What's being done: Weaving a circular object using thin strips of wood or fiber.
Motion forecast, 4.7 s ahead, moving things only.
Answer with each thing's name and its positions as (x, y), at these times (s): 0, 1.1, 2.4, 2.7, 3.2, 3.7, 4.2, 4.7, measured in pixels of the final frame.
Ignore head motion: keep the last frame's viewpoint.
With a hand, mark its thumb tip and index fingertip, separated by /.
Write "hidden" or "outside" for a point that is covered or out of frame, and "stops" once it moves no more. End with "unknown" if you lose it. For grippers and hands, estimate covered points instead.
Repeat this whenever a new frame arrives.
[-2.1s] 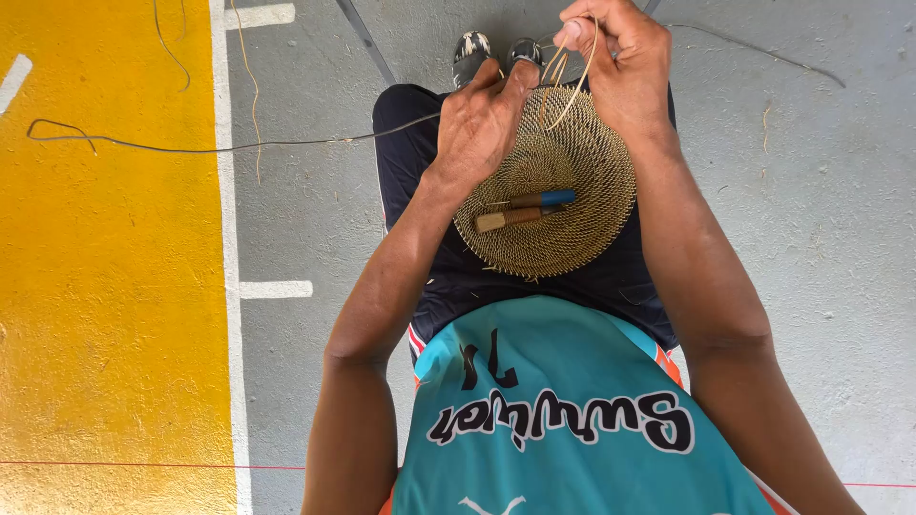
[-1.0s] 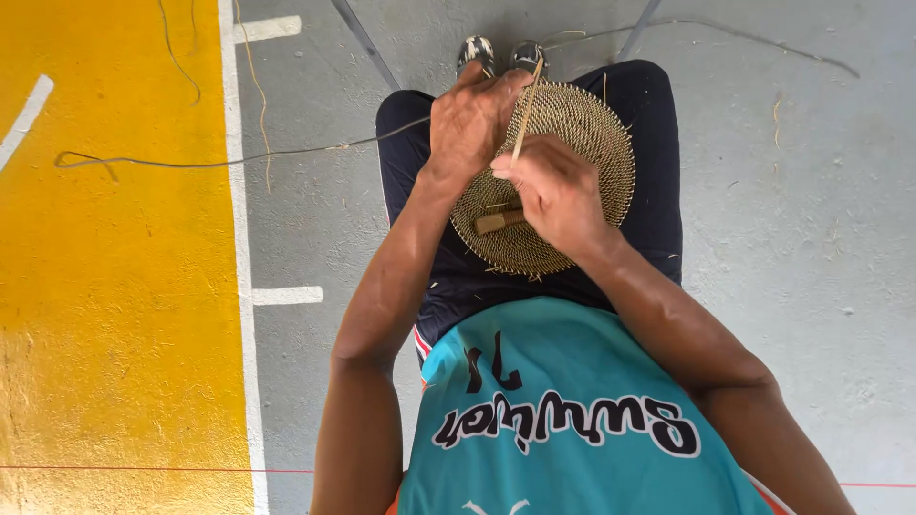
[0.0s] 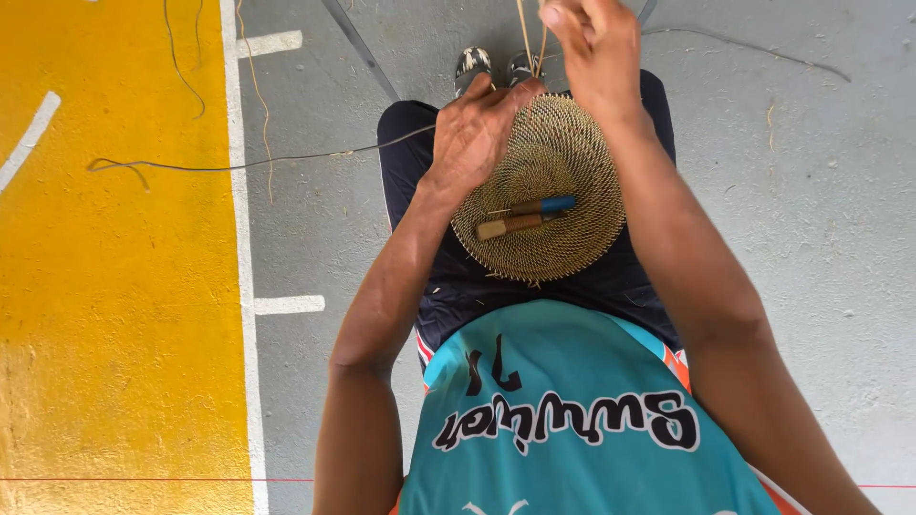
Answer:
pale fiber weaving strip: (522, 21) (491, 97) (539, 93) (540, 94) (543, 97) (528, 87) (512, 72) (531, 27)
left hand: (511, 108)/(537, 80) (508, 102)/(517, 85) (507, 96)/(510, 83) (509, 94)/(510, 83) (511, 97)/(510, 84) (513, 94)/(517, 77) (518, 94)/(516, 80) (514, 96)/(514, 88)
right hand: (549, 6)/(549, 2) (509, 34)/(501, 22) (528, 60)/(531, 56) (529, 61)/(531, 57) (527, 69)/(528, 63) (551, 78)/(550, 51) (507, 161)/(514, 137) (547, 51)/(533, 54)

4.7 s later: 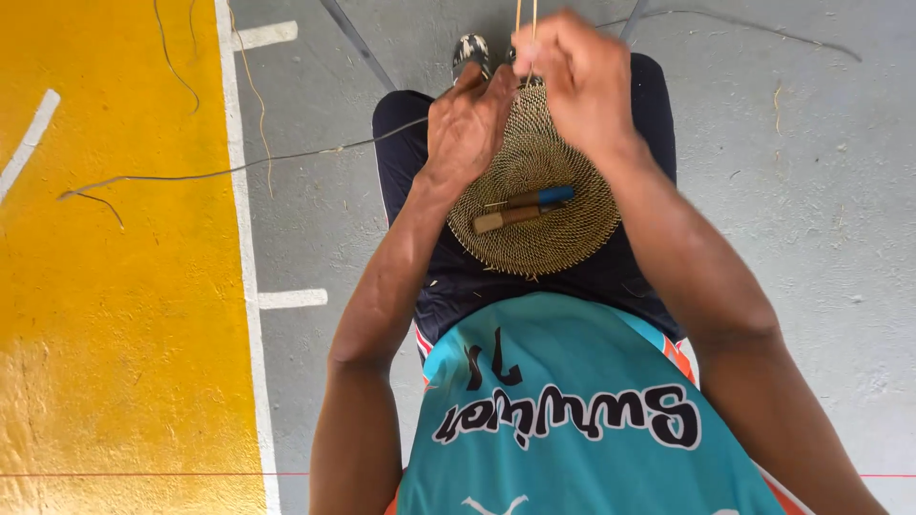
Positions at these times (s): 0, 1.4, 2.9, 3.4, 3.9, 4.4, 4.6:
pale fiber weaving strip: (520, 17) (515, 19) (521, 107) (592, 139) (584, 127) (610, 127) (603, 134)
long dark core strand: (269, 160) (269, 156) (261, 73) (261, 118) (261, 114) (262, 87) (249, 145)
left hand: (506, 88)/(506, 80) (502, 99)/(523, 76) (518, 81)/(529, 73) (519, 89)/(521, 68) (519, 89)/(527, 67) (536, 96)/(508, 65) (530, 116)/(498, 103)
right hand: (537, 42)/(523, 45) (541, 78)/(543, 57) (559, 61)/(556, 37) (543, 66)/(549, 55) (542, 72)/(550, 80) (564, 104)/(570, 91) (564, 100)/(570, 91)

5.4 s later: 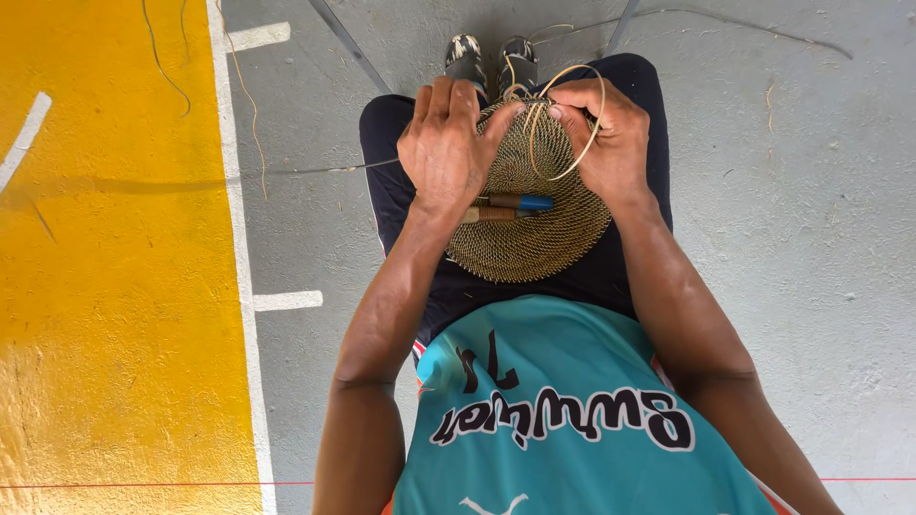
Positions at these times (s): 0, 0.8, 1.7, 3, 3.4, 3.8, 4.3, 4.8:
pale fiber weaving strip: (598, 120) (612, 79) (542, 23) (496, 120) (579, 110) (579, 111) (578, 63) (564, 18)
long dark core strand: (236, 179) (237, 120) (242, 131) (241, 131) (257, 140) (257, 140) (254, 137) (246, 138)
left hand: (520, 107)/(470, 102) (516, 93)/(535, 73) (515, 86)/(534, 66) (502, 94)/(514, 71) (507, 80)/(510, 65) (505, 80)/(511, 66) (512, 82)/(508, 74) (513, 92)/(540, 58)
right hand: (551, 107)/(554, 98) (539, 118)/(549, 98) (534, 116)/(535, 99) (552, 44)/(546, 29) (536, 54)/(539, 48) (530, 65)/(534, 57) (556, 77)/(549, 69) (554, 43)/(543, 43)

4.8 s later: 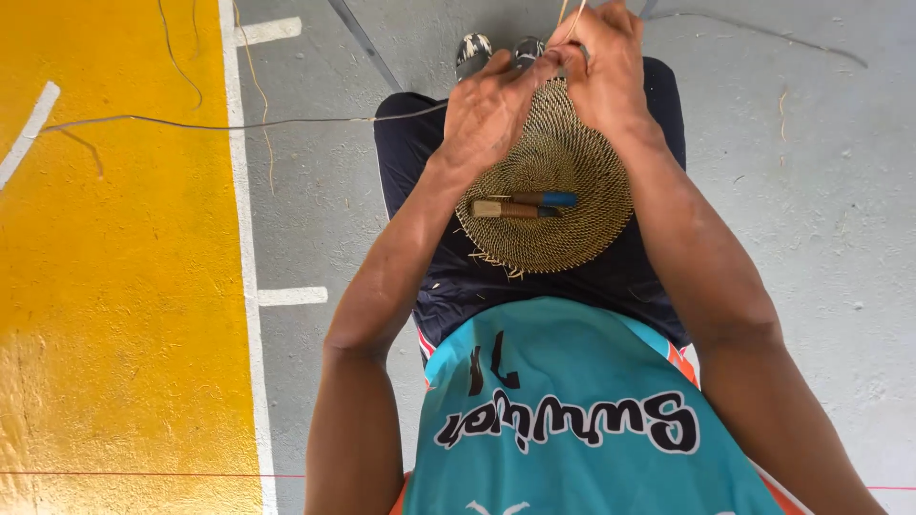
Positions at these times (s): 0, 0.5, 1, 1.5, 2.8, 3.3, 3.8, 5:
pale fiber weaving strip: (577, 17) (526, 19) (540, 29) (516, 174) (561, 132) (571, 143) stops
long dark core strand: (261, 124) (272, 134) (280, 137) (292, 136) (271, 104) (287, 77) (306, 58) (291, 74)
left hand: (525, 88)/(553, 54) (517, 75)/(536, 53) (513, 79)/(530, 50) (510, 79)/(531, 60) (520, 99)/(515, 72) (339, 154)/(323, 138) (376, 167)/(359, 152) (445, 187)/(421, 169)
right hand: (566, 42)/(556, 41) (542, 93)/(546, 80) (521, 135)/(531, 115) (457, 286)/(454, 265) (555, 89)/(561, 77) (557, 87)/(563, 78) (556, 80)/(561, 69) (560, 75)/(570, 64)

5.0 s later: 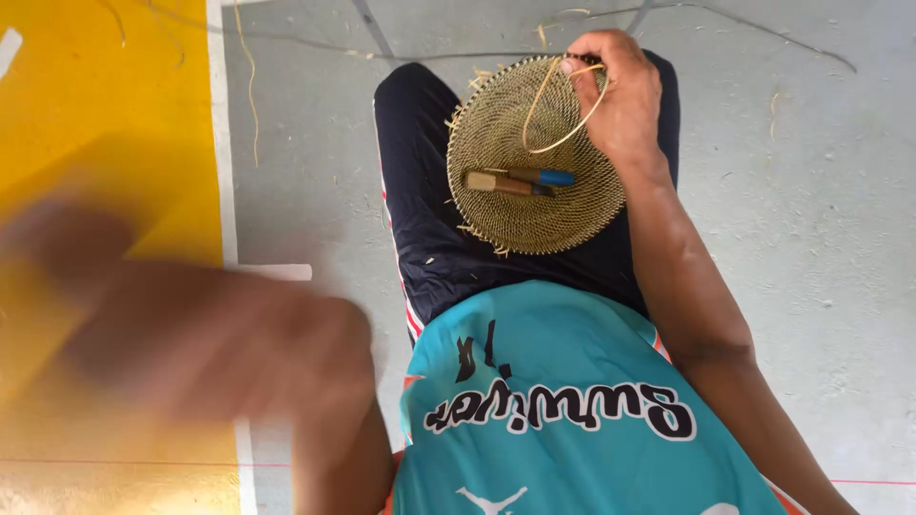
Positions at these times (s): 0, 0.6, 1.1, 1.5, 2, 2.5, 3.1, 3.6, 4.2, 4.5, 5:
pale fiber weaving strip: (572, 133) (574, 152) (555, 194) (566, 206) (573, 170) (624, 24) (615, 68) (654, 60) (644, 60) (639, 49) (613, 34)
long dark core strand: (279, 40) (246, 200) (239, 156) (249, 186) (245, 80) (240, 83) (272, 117) (267, 100) (256, 102) (255, 86) (251, 87)
left hand: (470, 174)/(447, 154) (529, 84)/(505, 71) (510, 87)/(463, 71) (500, 107)/(463, 96) (521, 67)/(524, 54) (511, 59)/(524, 45) (537, 66)/(533, 50) (539, 64)/(534, 60) (540, 65)/(535, 57) (537, 62)/(530, 57) (529, 61)/(523, 53)
right hand: (567, 59)/(579, 49) (567, 60)/(585, 61) (542, 84)/(585, 73) (545, 92)/(588, 81) (552, 75)/(568, 60) outside/(823, 16) (622, 8)/(621, 2) (587, 31)/(587, 34) (566, 47)/(566, 53) (563, 48)/(566, 52) (554, 45)/(556, 52)

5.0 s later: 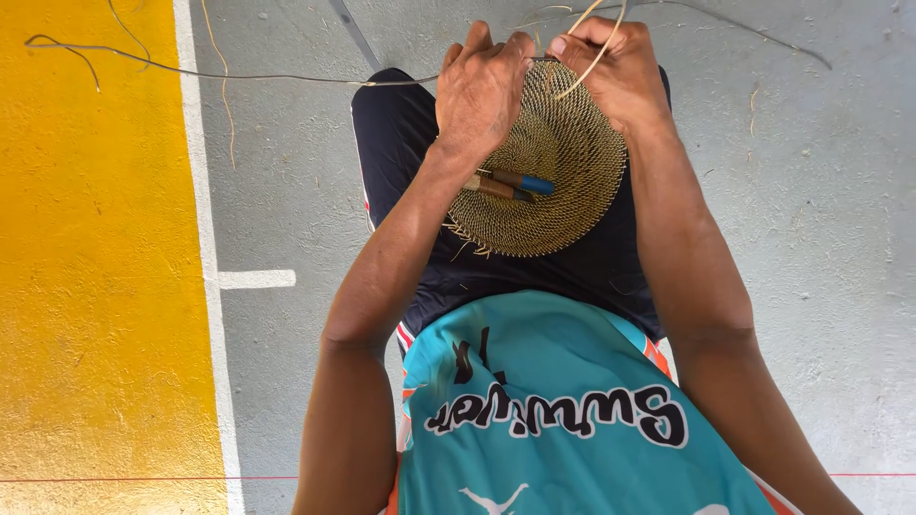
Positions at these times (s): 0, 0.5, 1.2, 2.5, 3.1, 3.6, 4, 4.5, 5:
pale fiber weaving strip: (613, 34) (598, 35) (580, 32) (602, 56) (612, 54) (606, 56) (606, 56) (602, 60) (608, 40)
right hand: (553, 43)/(555, 51) (548, 100)/(554, 88) (522, 129)/(536, 111) (576, 10)/(577, 15) (575, 13)/(577, 16) (554, 36)/(560, 27) (556, 34)/(564, 26) (552, 40)/(558, 30) (549, 42)/(551, 52)

